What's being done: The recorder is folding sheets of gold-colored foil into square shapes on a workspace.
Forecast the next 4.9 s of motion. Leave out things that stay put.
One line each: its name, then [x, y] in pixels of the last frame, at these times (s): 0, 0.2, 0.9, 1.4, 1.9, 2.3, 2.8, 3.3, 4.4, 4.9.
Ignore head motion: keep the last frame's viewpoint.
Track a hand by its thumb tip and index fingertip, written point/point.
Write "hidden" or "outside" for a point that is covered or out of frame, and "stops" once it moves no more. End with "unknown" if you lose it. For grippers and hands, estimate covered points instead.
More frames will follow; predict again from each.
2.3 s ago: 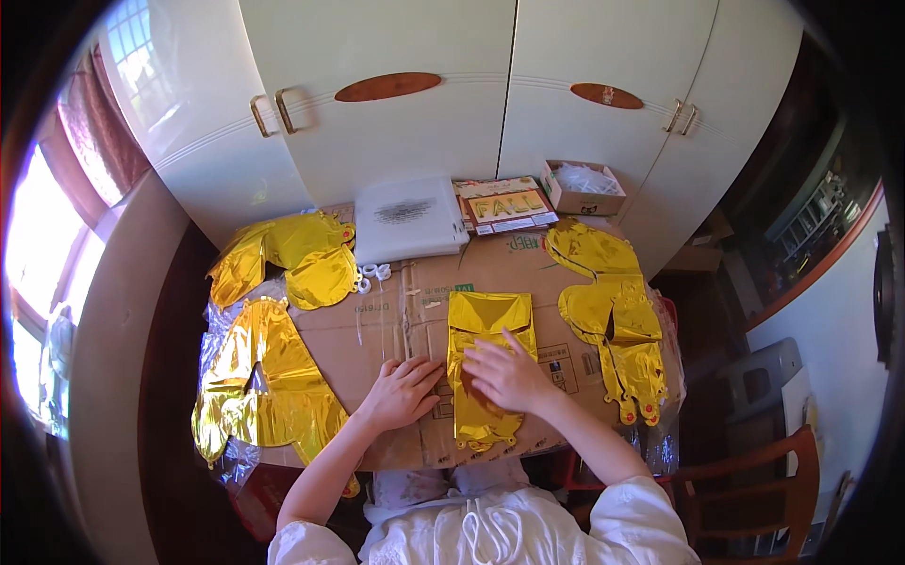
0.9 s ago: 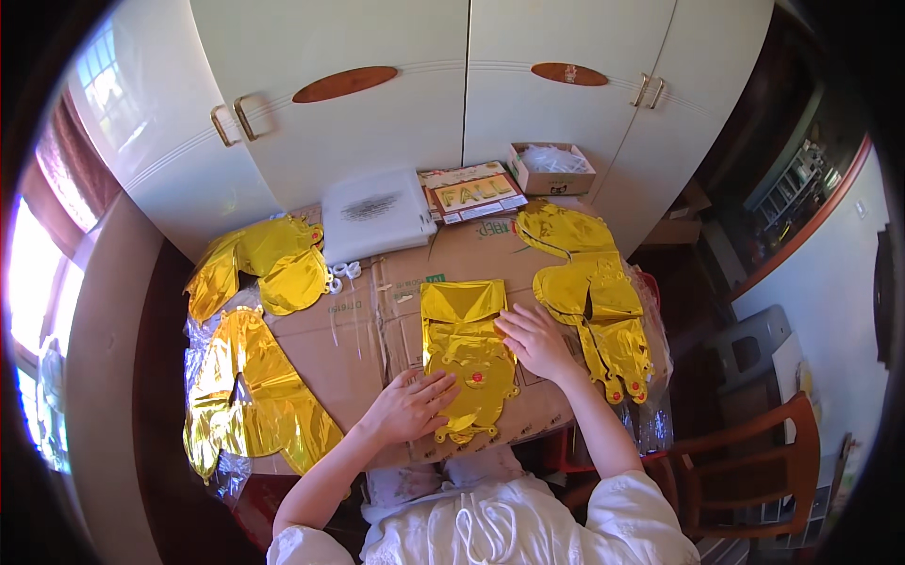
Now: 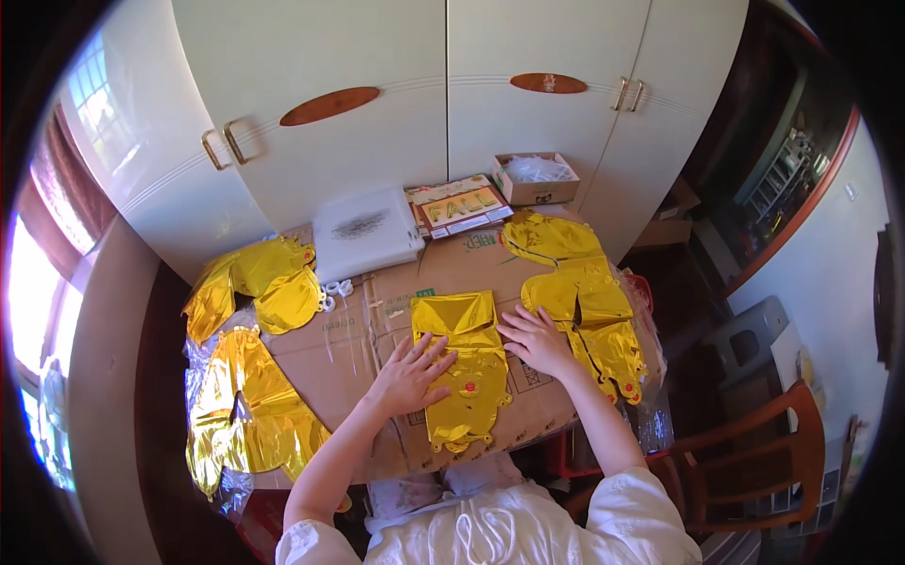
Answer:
right hand: [505, 348]/[500, 327] [502, 349]/[499, 325] [496, 367]/[499, 329] [497, 376]/[500, 325] [495, 376]/[498, 351] [497, 368]/[497, 349] [486, 365]/[485, 348] [489, 312]/[497, 312] stops

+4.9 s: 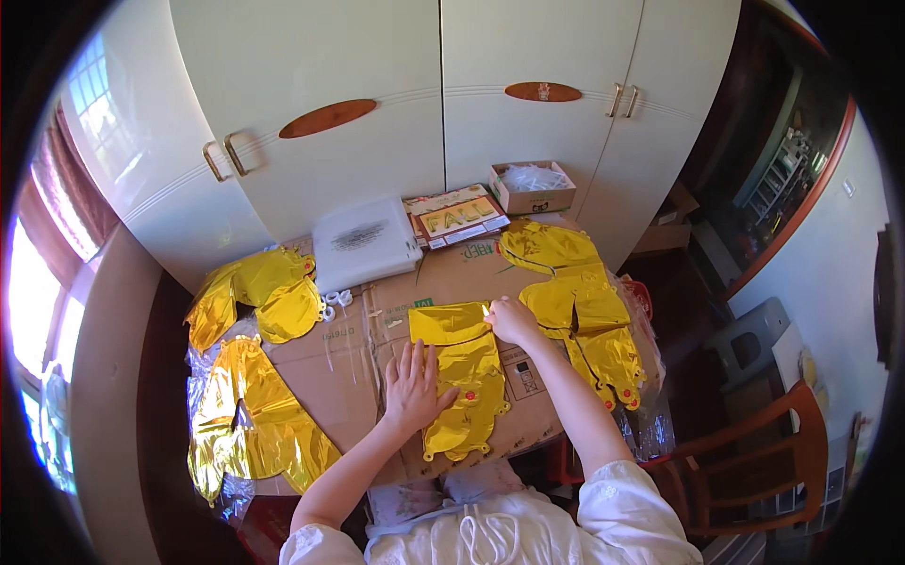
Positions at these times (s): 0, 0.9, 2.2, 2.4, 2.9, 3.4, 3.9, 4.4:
left hand: [455, 387]/[429, 345] [441, 342]/[431, 312] [456, 353]/[436, 314] [442, 353]/[427, 319] [427, 356]/[422, 324] [404, 390]/[415, 365] [403, 388]/[418, 373] [420, 378]/[432, 369]
right hand: [487, 318]/[495, 315] [486, 317]/[495, 314] [465, 335]/[481, 294] [465, 336]/[487, 292] [463, 364]/[451, 332] unknown

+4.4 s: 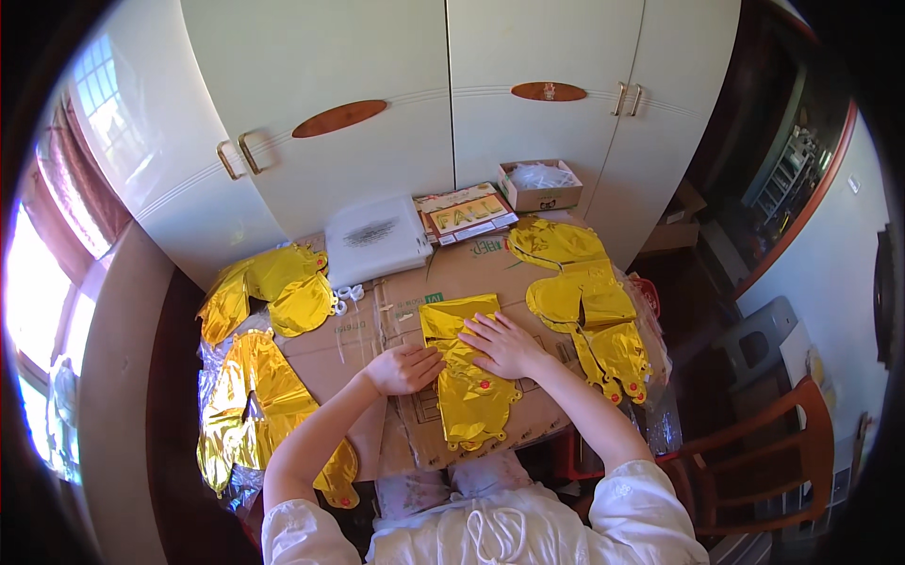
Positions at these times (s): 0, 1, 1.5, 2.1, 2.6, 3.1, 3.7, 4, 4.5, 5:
gold foil balloon sheet: [468, 367] [468, 365] [469, 368] [461, 336] [471, 337] [465, 332] stops
left hand: [429, 371]/[441, 362] [438, 381]/[450, 367] [427, 374]/[440, 361] [441, 376]/[441, 370] [440, 364]/[433, 370] [438, 354]/[426, 362] [435, 352]/[423, 361] [434, 352]/[423, 359] [435, 352]/[431, 343] [424, 360]/[418, 358]

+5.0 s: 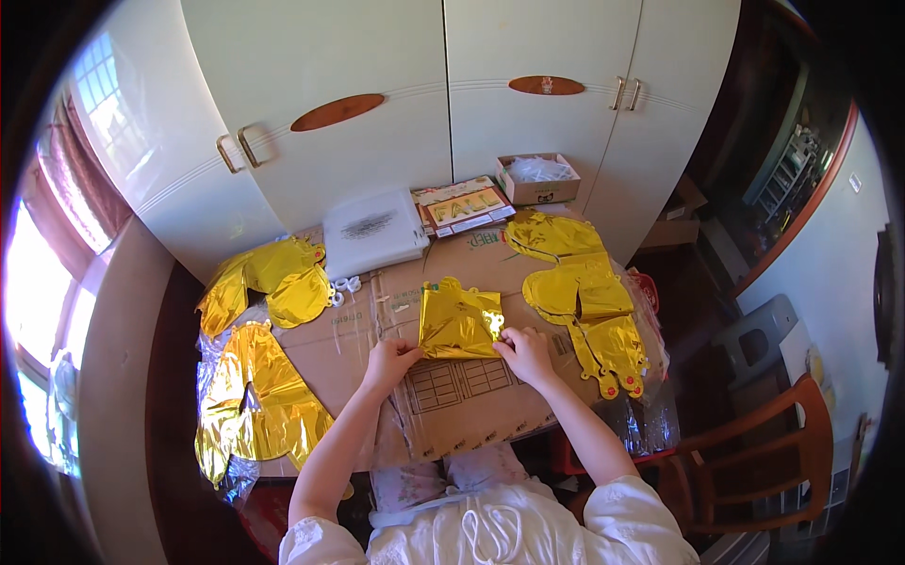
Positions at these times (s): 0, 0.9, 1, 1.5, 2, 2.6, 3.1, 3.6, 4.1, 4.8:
gold foil balloon sheet: [461, 323] [458, 330] [456, 331] [462, 365] [462, 366] [463, 365] [456, 335] stops
left hand: [420, 352]/[414, 349] [424, 370]/[424, 357] [422, 371]/[421, 357] [416, 384]/[424, 376] [417, 381]/[425, 368] [416, 386]/[427, 375] [421, 378]/[421, 371] [427, 354]/[419, 361] [422, 352]/[408, 346] [484, 408]/[458, 358]
right hand: [494, 345]/[502, 342] [497, 353]/[504, 348] [496, 356]/[503, 351] [504, 374]/[495, 368] [504, 375]/[492, 370] [500, 375]/[483, 374] [491, 366]/[496, 360] [485, 350]/[498, 334] [483, 349]/[491, 318] [484, 350]/[485, 330]

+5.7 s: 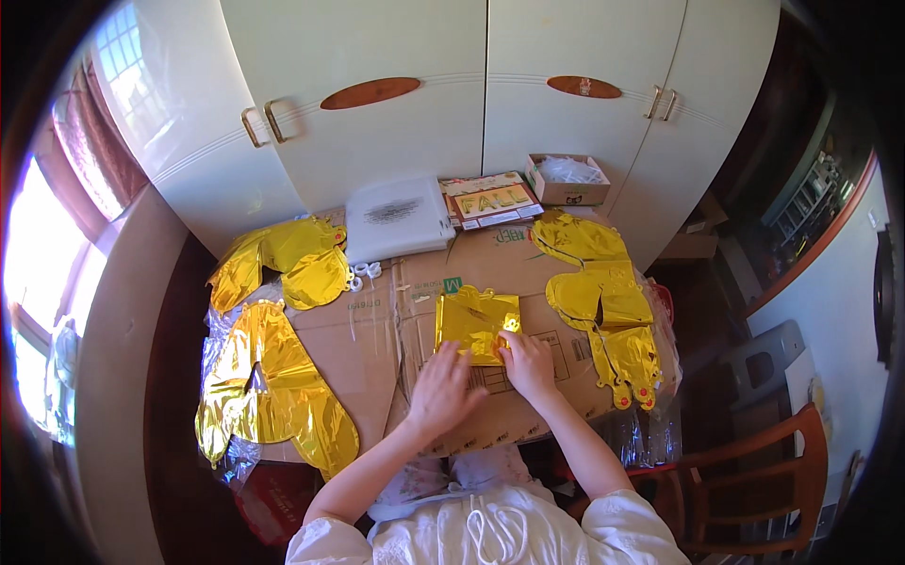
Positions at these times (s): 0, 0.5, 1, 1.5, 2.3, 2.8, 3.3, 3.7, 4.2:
left hand: [478, 385]/[460, 351] [435, 360]/[434, 361] [431, 355]/[425, 351] [490, 403]/[474, 350] [491, 407]/[477, 353] unknown
right hand: [503, 350]/[504, 334] [500, 350]/[502, 334] [500, 350]/[500, 336] [500, 351]/[498, 340] [520, 337]/[526, 320] [519, 355]/[527, 339] [522, 355]/[527, 339] [521, 353]/[528, 344] [477, 380]/[488, 335]

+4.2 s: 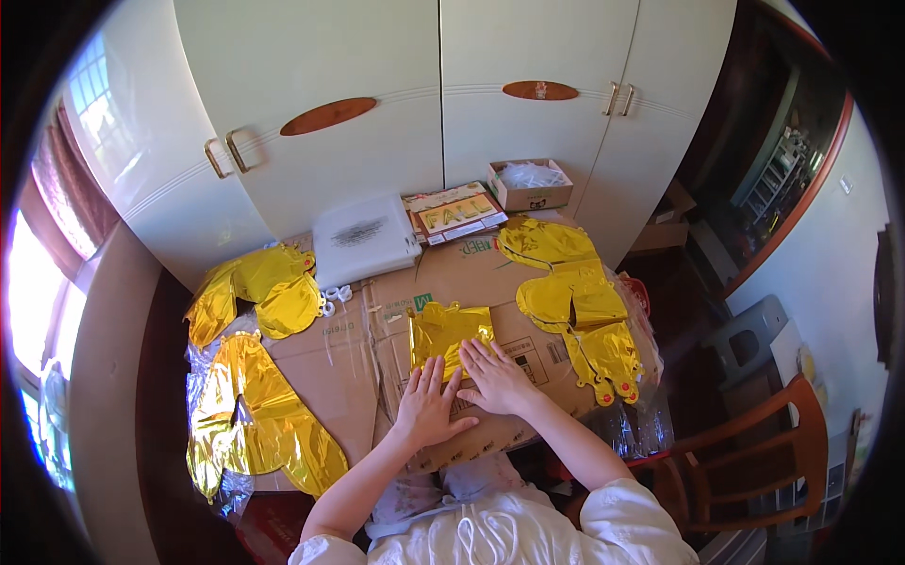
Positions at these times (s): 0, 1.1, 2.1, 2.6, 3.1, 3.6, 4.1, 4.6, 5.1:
left hand: [476, 419]/[456, 367] [447, 383]/[421, 339] [423, 348]/[411, 345] [421, 348]/[410, 341] [417, 349]/[418, 341] [416, 358]/[428, 349] [416, 361]/[430, 348] [418, 354]/[422, 342] [423, 349]/[419, 338]
right hand: [458, 392]/[463, 347] [432, 380]/[431, 336] [431, 379]/[433, 331] [433, 374]/[434, 332] [438, 373]/[437, 348] [458, 376]/[461, 374] [439, 374]/[432, 333] [446, 382]/[443, 326] [445, 377]/[441, 328]

